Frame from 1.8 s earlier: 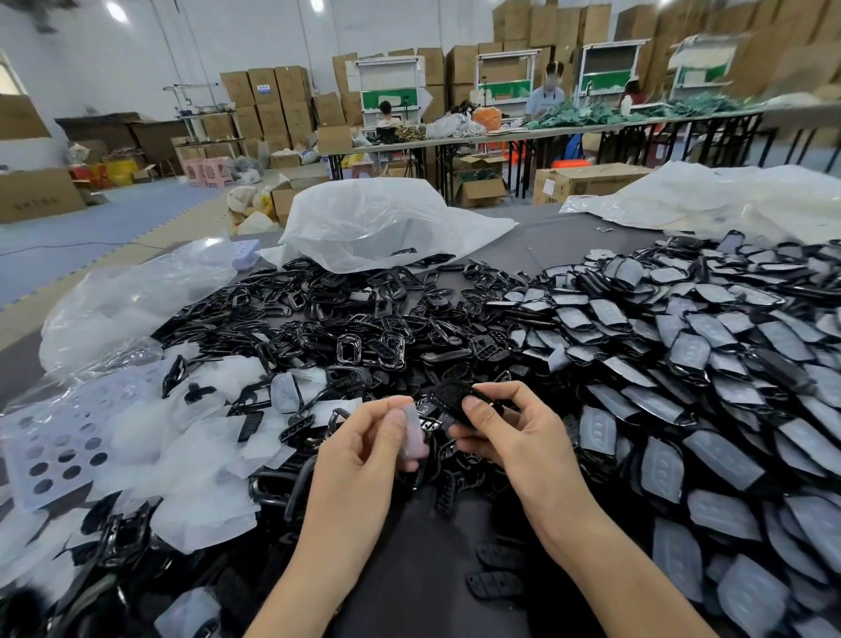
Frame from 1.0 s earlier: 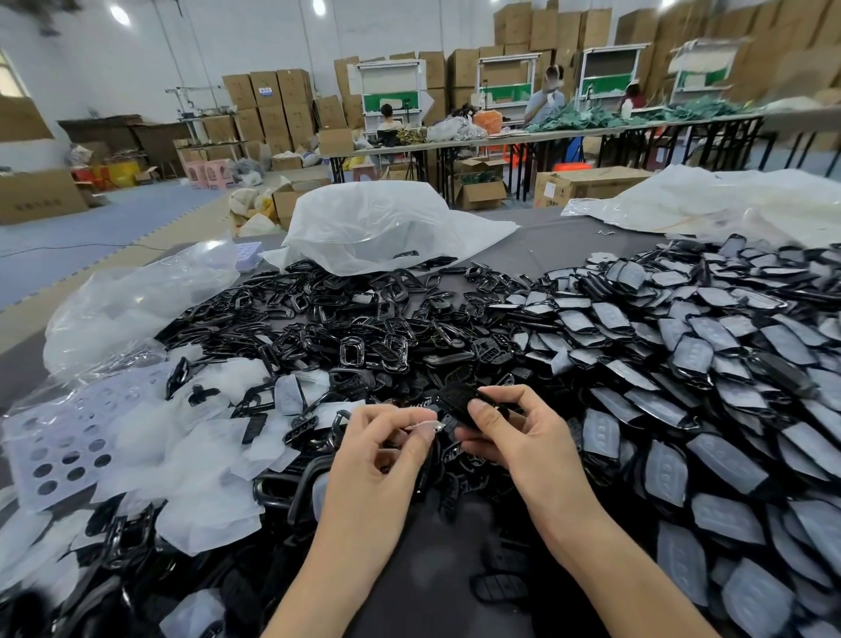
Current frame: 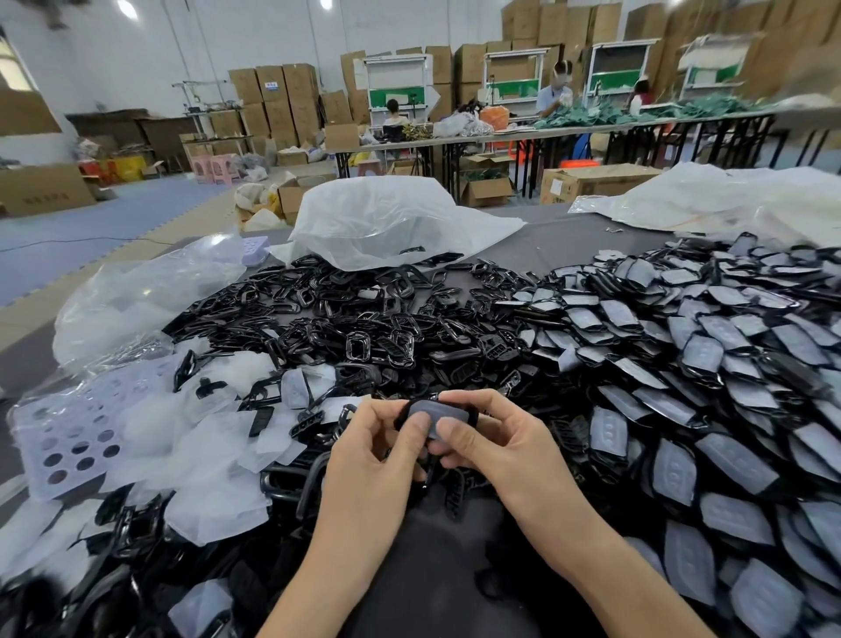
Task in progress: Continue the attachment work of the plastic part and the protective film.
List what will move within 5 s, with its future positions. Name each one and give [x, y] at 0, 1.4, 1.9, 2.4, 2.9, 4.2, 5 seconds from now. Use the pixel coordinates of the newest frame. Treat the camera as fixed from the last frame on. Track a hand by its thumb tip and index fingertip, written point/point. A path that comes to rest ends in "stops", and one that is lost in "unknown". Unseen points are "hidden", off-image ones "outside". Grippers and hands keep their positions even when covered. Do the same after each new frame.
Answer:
black plastic key shell: [438, 420] [454, 425] [448, 442] [460, 429] [465, 422] [458, 430] [489, 438]
translucent protective film: [438, 418] [446, 425] [445, 441] [460, 423] [463, 420] [456, 430] [489, 438]
left hand: [422, 416]/[423, 417] [416, 432]/[435, 413] [417, 428]/[441, 399] [431, 438]/[451, 409] [434, 435]/[455, 401] [438, 434]/[448, 426] [455, 437]/[480, 411]
right hand: [439, 421]/[435, 402] [446, 421]/[454, 415] [434, 431]/[435, 434] [446, 417]/[445, 418] [453, 409]/[438, 404] [450, 419]/[451, 414] [462, 413]/[493, 426]

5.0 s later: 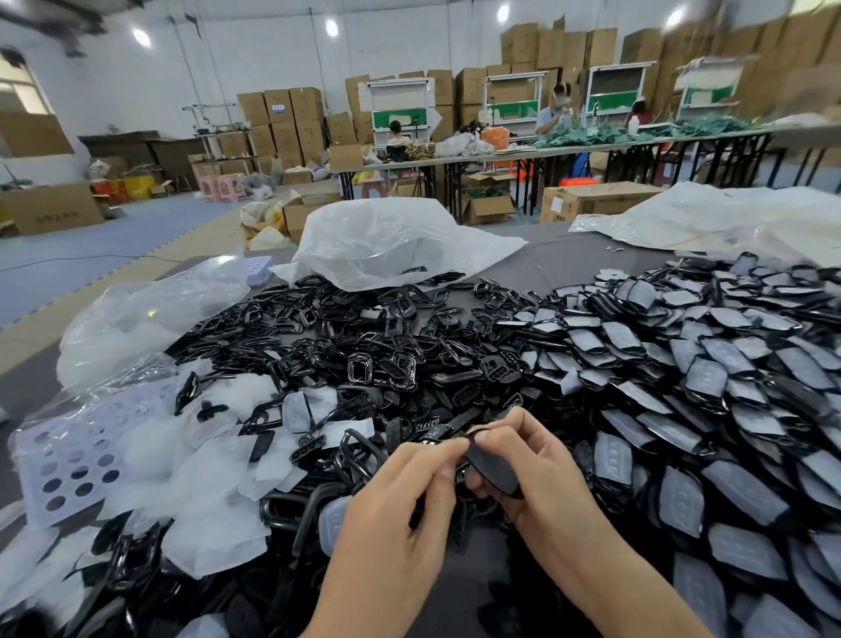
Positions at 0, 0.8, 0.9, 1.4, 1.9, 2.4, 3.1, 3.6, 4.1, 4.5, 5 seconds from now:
black plastic key shell: [490, 467] [480, 470] [473, 476] [452, 443] hidden hidden hidden hidden hidden hidden hidden
translucent protective film: [490, 467] [480, 471] [473, 479] [451, 442] hidden hidden hidden hidden hidden hidden hidden
black plastic key shell: hidden hidden hidden hidden hidden hidden hidden hidden hidden [507, 434] [451, 441]
black button insert: hidden hidden hidden hidden hidden hidden [366, 435] [367, 428] [373, 415] [382, 414] [435, 435]
left hand: [456, 466]/[481, 439] [432, 446]/[447, 433] [445, 457]/[459, 446] [416, 446]/[428, 432] [437, 524]/[410, 461] [416, 479]/[411, 447] [378, 427]/[383, 418] [376, 424]/[381, 428] [371, 422]/[382, 393] [377, 421]/[384, 400] [415, 441]/[427, 425]
right hand: [463, 440]/[494, 454] [458, 443]/[483, 453] [448, 450]/[463, 453] [458, 441]/[440, 420] [526, 380]/[536, 332] [432, 471]/[432, 429] [469, 430]/[473, 432] [494, 439]/[482, 435] [486, 431]/[477, 425] [507, 409]/[509, 387] [473, 419]/[445, 416]

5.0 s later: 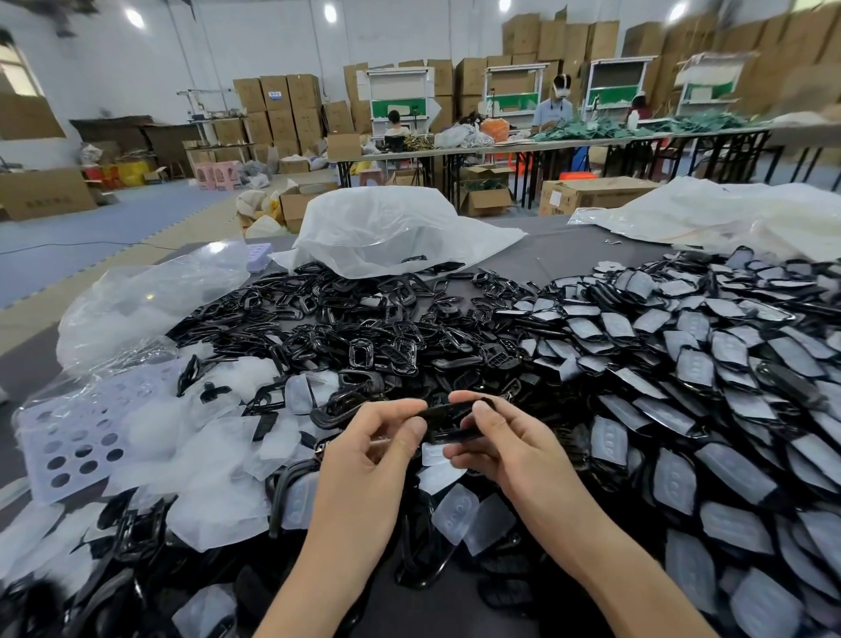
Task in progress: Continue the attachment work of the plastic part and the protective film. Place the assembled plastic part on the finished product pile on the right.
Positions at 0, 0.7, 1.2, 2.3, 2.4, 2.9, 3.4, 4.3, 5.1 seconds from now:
black plastic key shell: [453, 421] [450, 417] [488, 397] [484, 393] [485, 394] [446, 416] [427, 429] [458, 435] [487, 433]
black button insert: [438, 416] [444, 417] [482, 395] [476, 391] [477, 391] [444, 414] hidden hidden hidden
translucent protective film: [438, 455] [438, 455] [437, 440] [418, 398] [421, 403] [454, 447] [426, 428] [455, 433] [490, 431]
left hand: [419, 420]/[431, 405] [428, 427]/[433, 399] [429, 443]/[432, 455] [422, 426]/[431, 411] [436, 435]/[441, 402] [434, 432]/[440, 423] [408, 417]/[405, 402] [437, 437]/[445, 430] [486, 501]/[526, 467]
right hand: [475, 401]/[448, 397] [459, 418]/[455, 400] [486, 397]/[485, 378] [488, 399]/[483, 377] [488, 400]/[484, 380] [450, 427]/[453, 415] [436, 423]/[426, 404] [450, 423]/[442, 415] [474, 411]/[482, 420]

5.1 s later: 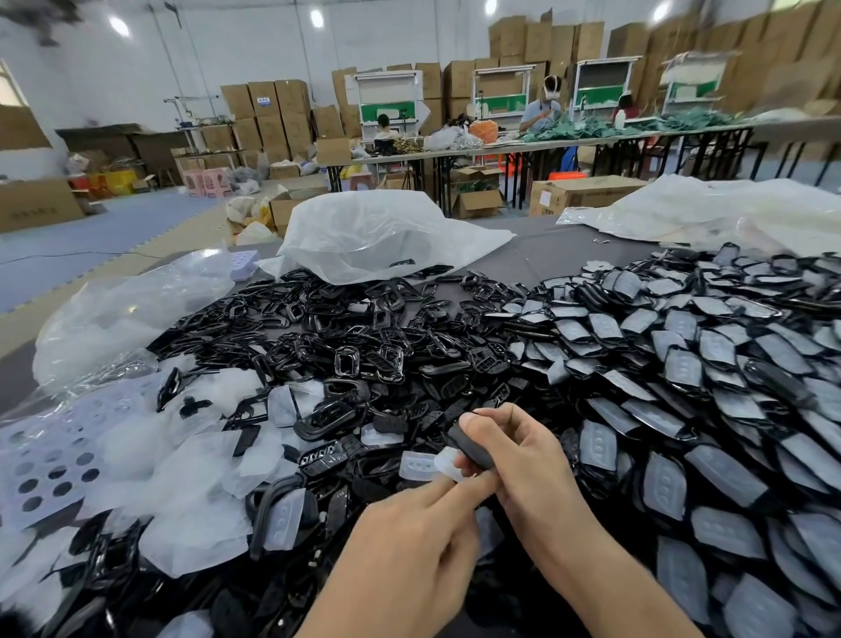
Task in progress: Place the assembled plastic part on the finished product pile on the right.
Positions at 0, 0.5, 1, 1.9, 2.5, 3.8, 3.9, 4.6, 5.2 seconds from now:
black plastic key shell: [473, 442] [446, 468] [579, 308] [655, 334] stops
translucent protective film: [472, 443] [446, 471] [579, 305] hidden hidden hidden hidden hidden hidden
black plastic key shell: hidden hidden hidden [441, 435] [424, 435] [468, 409] [457, 419] [424, 441] [466, 418]
black button insert: hidden hidden hidden hidden hidden [391, 421] [392, 420] [418, 441] [460, 415]
translucent protective film: hidden hidden hidden [403, 449] [374, 426] [402, 457] [402, 457] hidden hidden
left hand: [471, 514]/[512, 478] [424, 444]/[438, 438] [439, 484]/[441, 442] [401, 458]/[399, 451] [373, 428]/[397, 452] [386, 424]/[402, 405] [385, 424]/[401, 409] [409, 437]/[405, 416] [441, 494]/[441, 463]
right hand: [459, 420]/[467, 429] [431, 437]/[433, 450] [571, 315]/[595, 284] [449, 437]/[441, 408] [444, 434]/[426, 422] [459, 427]/[460, 390] [455, 430]/[459, 399] [442, 427]/[431, 414] [468, 413]/[472, 405]

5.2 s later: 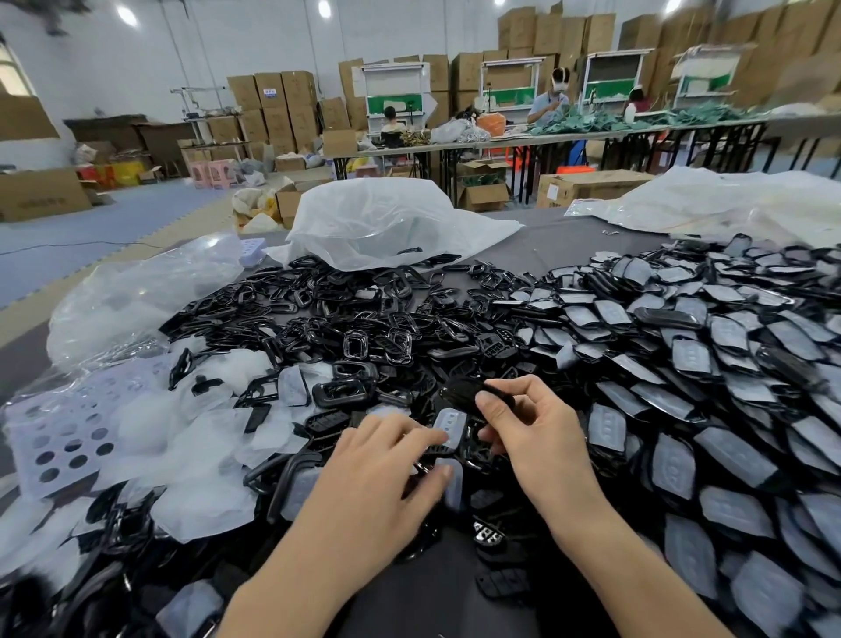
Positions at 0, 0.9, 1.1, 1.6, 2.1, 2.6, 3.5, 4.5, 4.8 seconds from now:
black plastic key shell: [476, 397] [466, 398] [456, 394] [445, 410] [444, 411] [447, 416] [471, 435] [487, 430] [453, 434]
black button insert: [469, 395] [460, 395] [450, 390] hidden hidden hidden hidden hidden hidden
translucent protective film: [449, 428] [454, 437] [444, 432] [432, 424] [437, 412] [442, 417] [468, 437] [486, 432] [451, 434]
left hand: [450, 470]/[450, 442] [445, 430]/[450, 425] [429, 427]/[437, 408] [416, 415]/[424, 409] [413, 411]/[425, 395] [420, 419]/[436, 406] [438, 434]/[466, 399] [434, 424]/[447, 397] [432, 424]/[433, 417]
right hand: [477, 393]/[482, 384] [471, 397]/[476, 390] [464, 402]/[465, 395] [437, 419]/[440, 413] [456, 405]/[444, 393] [453, 408]/[444, 398] [447, 427]/[451, 416] [461, 408]/[496, 422] [444, 412]/[437, 415]

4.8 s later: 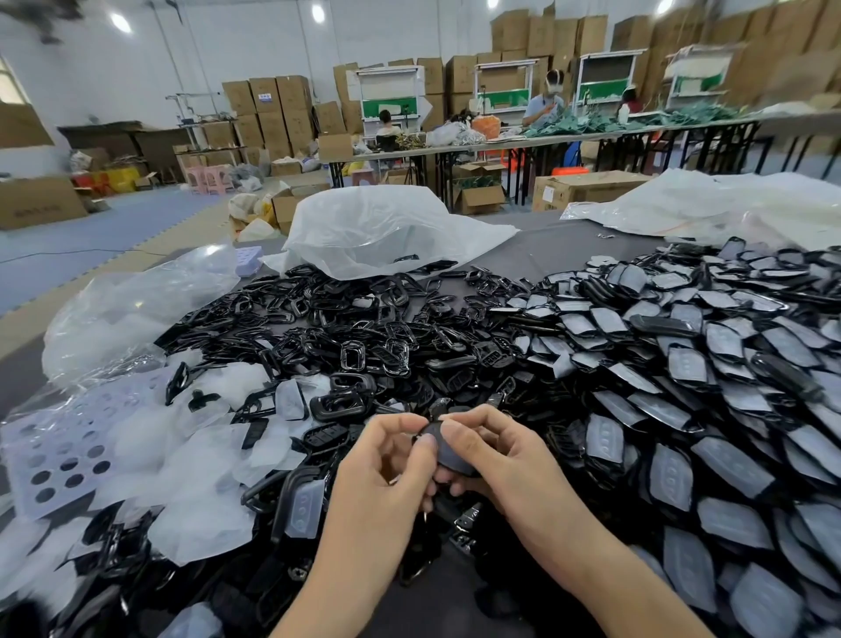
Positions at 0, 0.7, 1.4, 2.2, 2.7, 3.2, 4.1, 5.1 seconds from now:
black plastic key shell: [451, 449] [658, 316] hidden hidden hidden hidden hidden hidden
translucent protective film: [449, 449] [658, 316] hidden hidden hidden hidden hidden hidden
black plastic key shell: hidden hidden [398, 379] [461, 422] [503, 414] [476, 416] [431, 444] [469, 415]
black button insert: hidden hidden hidden hidden hidden [402, 411] [424, 444] [461, 412]
left hand: [430, 439]/[431, 432] [520, 563]/[502, 457] [385, 427]/[364, 435] [376, 418]/[382, 420] [397, 421]/[400, 372] [402, 429]/[411, 400] [413, 442]/[423, 412] [415, 441]/[438, 433]
right hand: [441, 427]/[435, 430] [619, 299]/[682, 285] [399, 383]/[391, 353] [464, 409]/[455, 386] [510, 375]/[468, 374] [470, 407]/[459, 393] [437, 428]/[413, 412] [467, 419]/[467, 402]

